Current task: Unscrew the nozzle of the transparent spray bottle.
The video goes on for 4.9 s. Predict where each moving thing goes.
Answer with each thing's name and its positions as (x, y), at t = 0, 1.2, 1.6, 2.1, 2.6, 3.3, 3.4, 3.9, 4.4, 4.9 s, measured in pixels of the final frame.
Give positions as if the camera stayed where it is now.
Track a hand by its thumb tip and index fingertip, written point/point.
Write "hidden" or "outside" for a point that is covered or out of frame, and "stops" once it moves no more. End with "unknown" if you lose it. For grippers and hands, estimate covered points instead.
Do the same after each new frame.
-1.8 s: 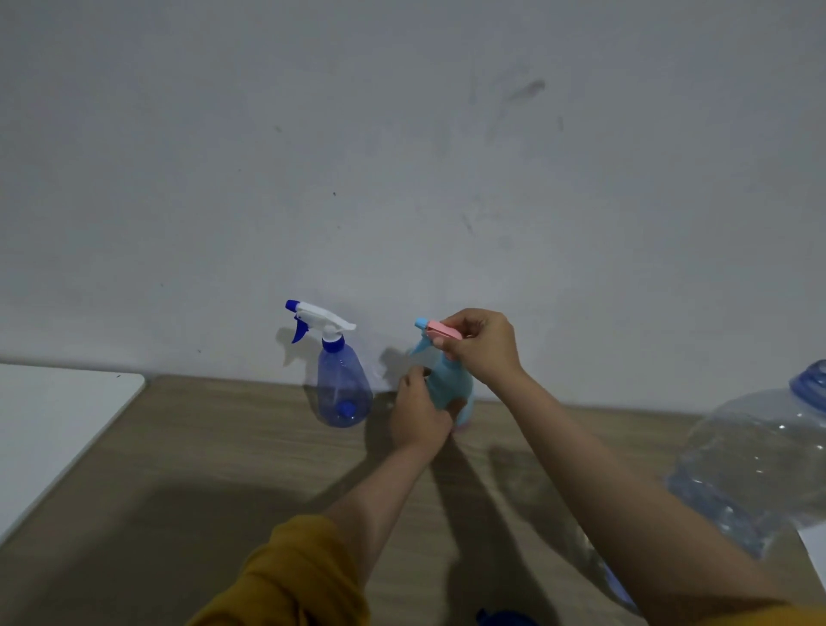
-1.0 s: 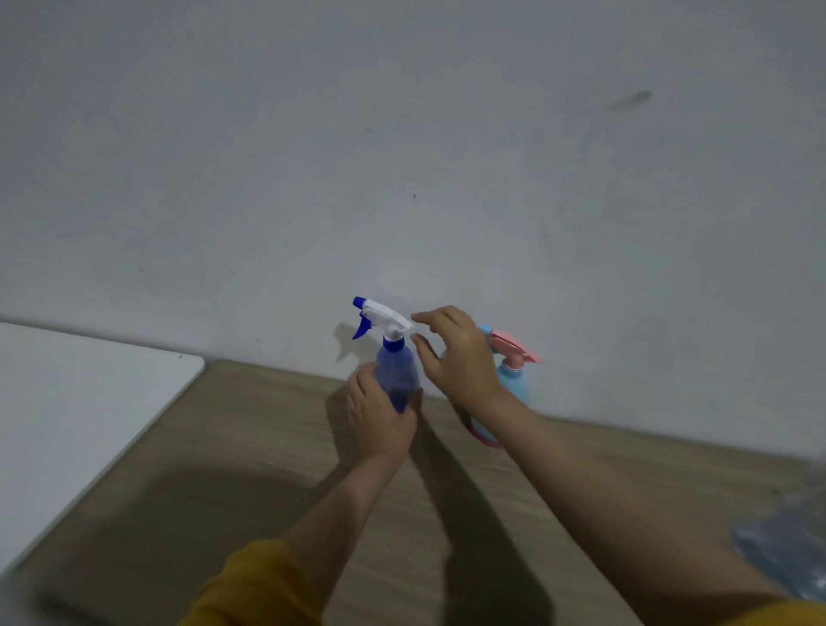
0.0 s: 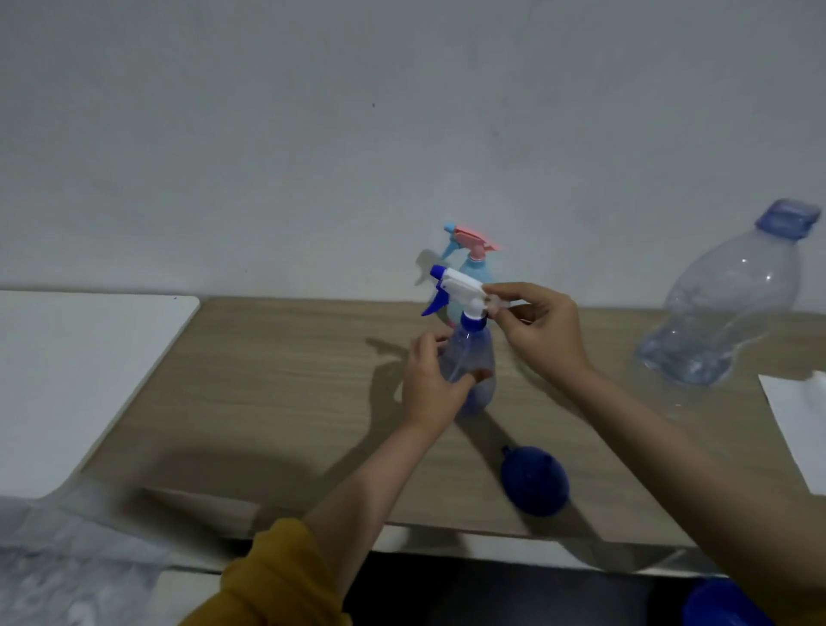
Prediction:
transparent blue spray bottle body: (470, 369) (489, 392) (490, 391) (491, 392) (490, 393) (496, 394) (500, 392) (501, 390) stops
white and blue spray nozzle: (460, 290) (496, 331) (497, 332) (497, 332) (497, 333) (500, 316) (501, 295) (580, 190) (561, 360) (547, 387)
left hand: (487, 370)/(453, 341) (509, 398)/(485, 375) (512, 399)/(485, 374) (513, 399)/(484, 377) (513, 399)/(484, 375) (513, 400)/(484, 371) (506, 405)/(486, 375) (511, 402)/(484, 382) (512, 398)/(480, 375) (514, 399)/(480, 374)
right hand: (490, 307)/(484, 288) (494, 355)/(497, 345) (496, 356)/(503, 340) (493, 356)/(510, 334) (494, 354)/(507, 339) (501, 337)/(508, 317) (504, 322)/(516, 304) (576, 232)/(592, 218) (574, 379)/(575, 382) (548, 396)/(554, 390)

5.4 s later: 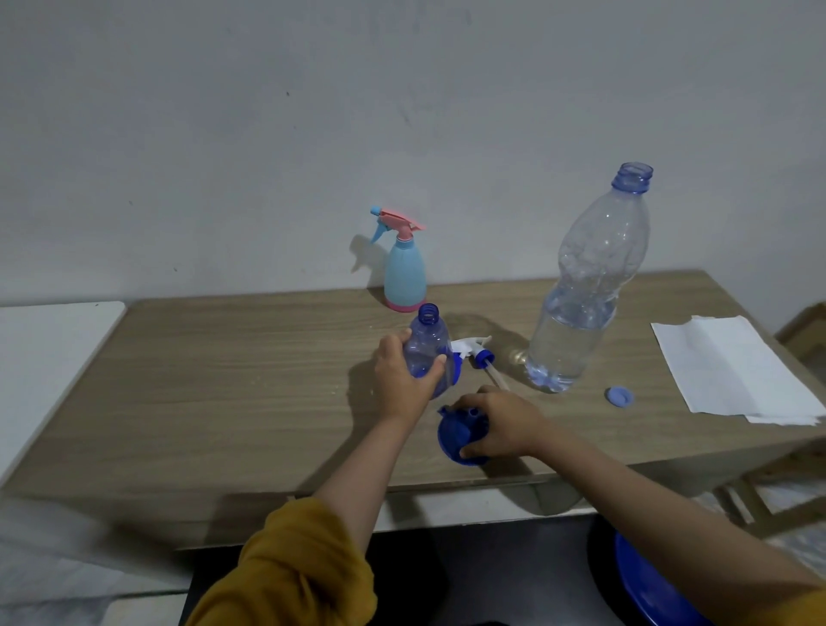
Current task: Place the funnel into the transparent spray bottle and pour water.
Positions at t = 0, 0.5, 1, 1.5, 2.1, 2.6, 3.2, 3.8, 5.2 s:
transparent blue spray bottle body: (429, 348) (429, 347) (429, 348) (429, 348) (428, 352) (430, 349) (428, 351) (433, 367) (433, 367)
blue funnel: (462, 434) (478, 311) (470, 268) (455, 266) (425, 283) (438, 283) (430, 292) stops
large clear water bottle: (590, 281) (590, 281) (590, 281) (590, 281) (590, 281) (590, 281) (590, 281) (590, 281) (611, 365)
left hand: (444, 358)/(413, 339) (446, 359)/(413, 342) (444, 359)/(415, 341) (447, 356)/(414, 344) (447, 356)/(415, 341) (448, 353)/(416, 339) (450, 354)/(402, 329) (478, 297)/(384, 274) (462, 303)/(402, 268)
right hand: (461, 454)/(451, 405) (474, 316)/(475, 267) (479, 265)/(478, 228) (453, 269)/(486, 255) (419, 317)/(452, 294) (435, 313)/(465, 286) (443, 326)/(466, 285) (595, 277)/(657, 225) (522, 319)/(489, 238)

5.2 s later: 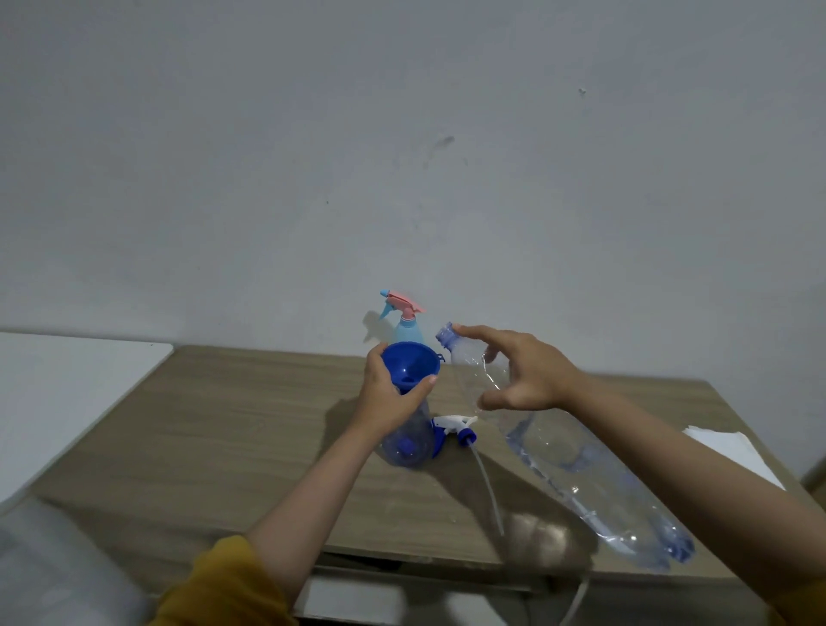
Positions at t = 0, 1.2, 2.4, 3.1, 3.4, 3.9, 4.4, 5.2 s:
transparent blue spray bottle body: (409, 435) (409, 435) (409, 435) (409, 435) (409, 435) (413, 433) (397, 436) (385, 441)
blue funnel: (410, 364) (412, 367) (412, 367) (411, 368) (412, 367) (400, 362) (406, 354) (426, 494)
large clear water bottle: (561, 452) (584, 468) (541, 428) (542, 388) (541, 375) stops
left hand: (433, 377)/(389, 341) (431, 389)/(394, 348) (431, 387)/(398, 350) (428, 391)/(387, 351) (425, 396)/(376, 350) (425, 418)/(402, 394) (408, 424)/(392, 400) (395, 433)/(381, 402)
right hand: (478, 396)/(453, 323) (467, 410)/(435, 346) (483, 374)/(485, 286) (517, 358)/(575, 295) (486, 364)/(543, 313) (392, 387)/(387, 311) (390, 373)/(378, 316) (403, 511)/(446, 480)

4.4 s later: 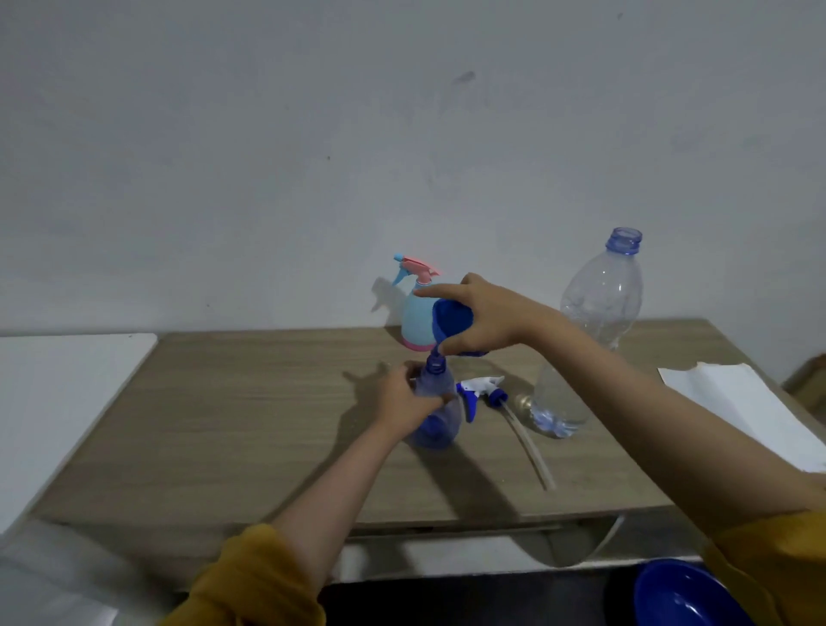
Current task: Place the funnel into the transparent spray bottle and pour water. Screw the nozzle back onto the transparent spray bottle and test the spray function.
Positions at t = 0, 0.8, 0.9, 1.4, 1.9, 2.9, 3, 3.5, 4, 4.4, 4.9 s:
white and blue spray nozzle: (484, 390) (484, 390) (484, 390) (480, 389) (480, 378) (449, 225) (447, 222) (416, 345) (415, 348) (418, 348) (432, 345)
blue funnel: (454, 323) (472, 461) stops
left hand: (451, 394)/(428, 371) (440, 405)/(418, 375) stops
right hand: (439, 345)/(416, 284) (454, 479)/(492, 444) (452, 483)/(491, 441) (495, 398)/(495, 377) (487, 383)/(494, 361) (447, 259)/(473, 220) (447, 257)/(470, 216) (420, 367)/(429, 337) (411, 375)/(434, 345) (418, 378)/(427, 359) (414, 388)/(431, 362)

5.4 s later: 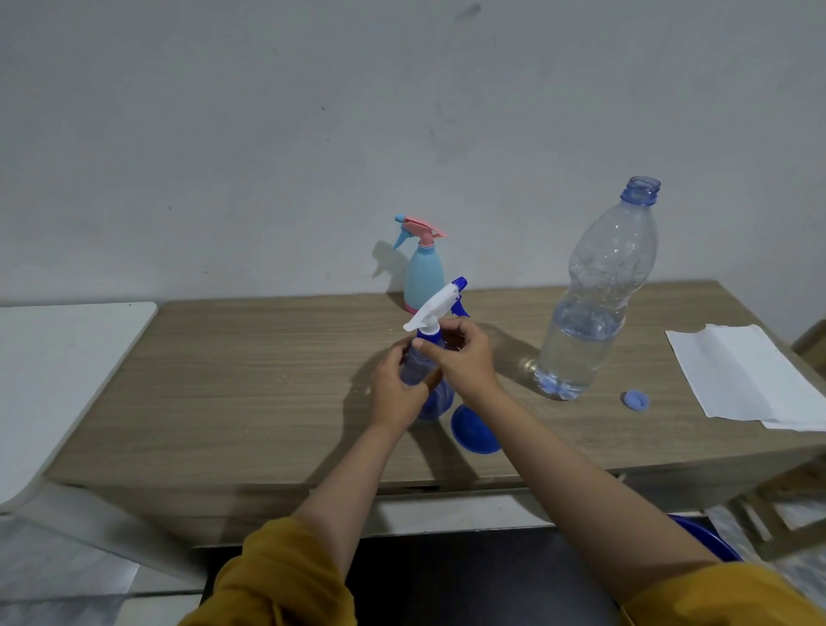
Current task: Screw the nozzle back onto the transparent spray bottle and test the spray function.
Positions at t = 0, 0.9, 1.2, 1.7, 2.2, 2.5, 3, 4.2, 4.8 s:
transparent blue spray bottle body: (426, 378) (428, 379) (428, 378) (425, 379) (418, 376) (422, 431) (414, 490) (392, 383) (331, 294)
white and blue spray nozzle: (436, 307) (437, 308) (438, 308) (438, 306) (401, 282) (341, 345) (310, 419) (370, 276) (304, 221)
left hand: (443, 368)/(421, 342) (446, 366)/(421, 341) (447, 367)/(422, 340) (432, 375)/(419, 344) (370, 410)/(326, 376) (288, 444)/(226, 421) (261, 476)/(192, 455) (398, 382)/(361, 334) (340, 301)/(311, 269)
right hand: (415, 346)/(430, 325) (424, 348)/(427, 322) (424, 348)/(430, 320) (415, 333)/(460, 302) (389, 303)/(395, 298) (348, 377)/(346, 370) (326, 447)/(302, 437) (342, 283)/(360, 287) (319, 231)/(318, 217)

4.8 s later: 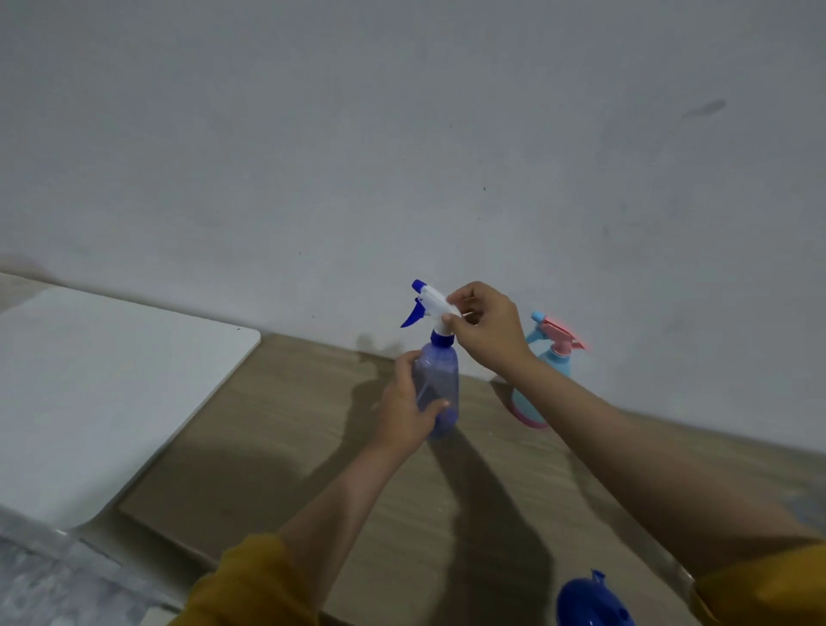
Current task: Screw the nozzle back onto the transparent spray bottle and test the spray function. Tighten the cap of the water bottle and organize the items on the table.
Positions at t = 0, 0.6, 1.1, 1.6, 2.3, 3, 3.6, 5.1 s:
transparent blue spray bottle body: (438, 385) (440, 360) (443, 359) (444, 366) stops
blue funnel: (592, 604) (592, 604) (592, 604) (592, 604) (592, 604) (592, 604) (592, 604) outside
left hand: (449, 400)/(425, 355) (444, 366)/(425, 343) (468, 394)/(436, 361) outside/(749, 441) outside outside outside outside/(600, 578)
right hand: (448, 320)/(451, 305) (447, 309)/(446, 298) (492, 355)/(493, 342) outside outside outside outside outside

